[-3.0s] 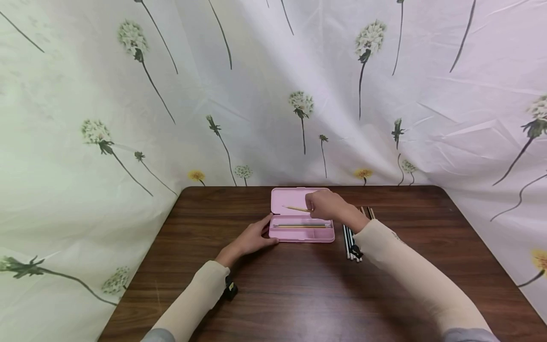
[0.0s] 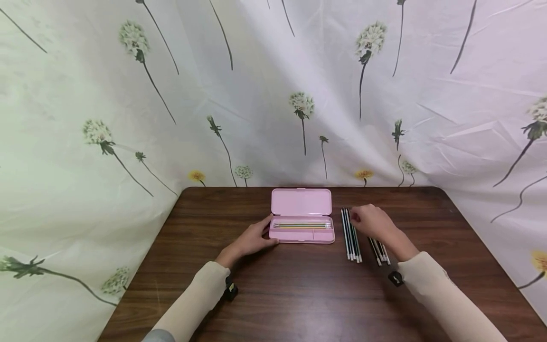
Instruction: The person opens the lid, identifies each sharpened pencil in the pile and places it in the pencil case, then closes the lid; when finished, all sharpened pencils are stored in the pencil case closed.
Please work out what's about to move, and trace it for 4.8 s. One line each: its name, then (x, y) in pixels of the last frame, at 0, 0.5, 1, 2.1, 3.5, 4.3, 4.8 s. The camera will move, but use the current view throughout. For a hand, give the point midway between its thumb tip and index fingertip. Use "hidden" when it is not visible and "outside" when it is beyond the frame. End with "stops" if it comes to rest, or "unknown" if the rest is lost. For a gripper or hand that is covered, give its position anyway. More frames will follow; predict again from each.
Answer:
pale blue-green pencil: (355, 236) (355, 236) (360, 236) (358, 230) (311, 213) (300, 217) (297, 221)
right hand: (341, 221) (344, 232) (350, 235) (347, 230) (302, 213) (293, 217) (291, 218)

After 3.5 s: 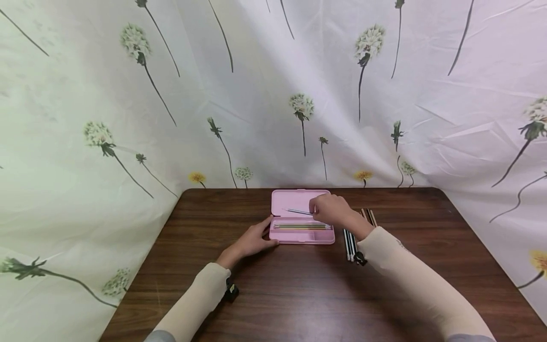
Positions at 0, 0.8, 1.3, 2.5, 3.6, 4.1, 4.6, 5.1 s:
pale blue-green pencil: (311, 214) (300, 218) (297, 222) (302, 223) stops
right hand: (302, 214) (293, 218) (292, 219) (310, 210) (341, 224) stops

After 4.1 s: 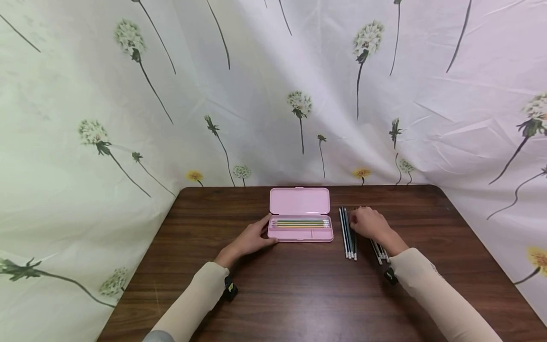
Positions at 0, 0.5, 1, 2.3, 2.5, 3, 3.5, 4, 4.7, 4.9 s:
teal pencil: (350, 234) (350, 233) (356, 232) (334, 210) (321, 208) (304, 210) (299, 216) (297, 219) stops
right hand: (341, 224) (341, 224) (341, 224) (319, 210) (309, 209) (291, 210) (284, 215) stops

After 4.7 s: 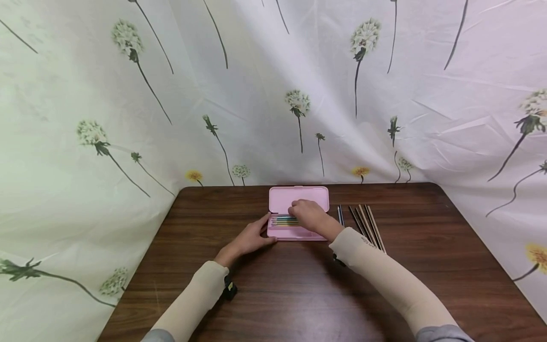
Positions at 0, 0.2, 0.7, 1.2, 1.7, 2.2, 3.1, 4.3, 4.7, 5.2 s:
pair of blue pencils: (340, 216) (340, 216) (340, 216) (340, 216) (342, 231) (351, 231) (352, 230) (312, 212) (300, 212) (295, 218)
right hand: (284, 215) (284, 217) (287, 215) (310, 207) (328, 221) (338, 225) (342, 222) (302, 212) (288, 213) (284, 217)

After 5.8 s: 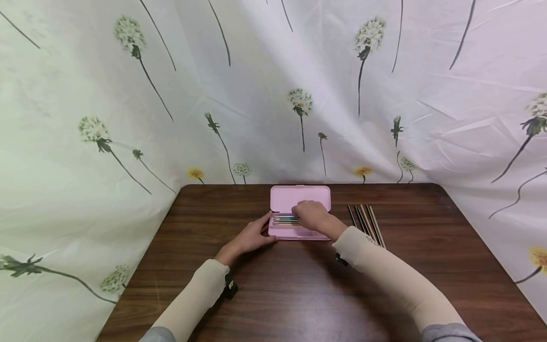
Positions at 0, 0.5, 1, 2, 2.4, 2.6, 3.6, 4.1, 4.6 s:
pink pencil case with hinged lid: (301, 213) (301, 213) (301, 213) (300, 214) (300, 220) (300, 224) stops
right hand: (287, 218) (287, 217) (296, 191) (287, 189) (283, 204) (283, 212) (281, 235) stops

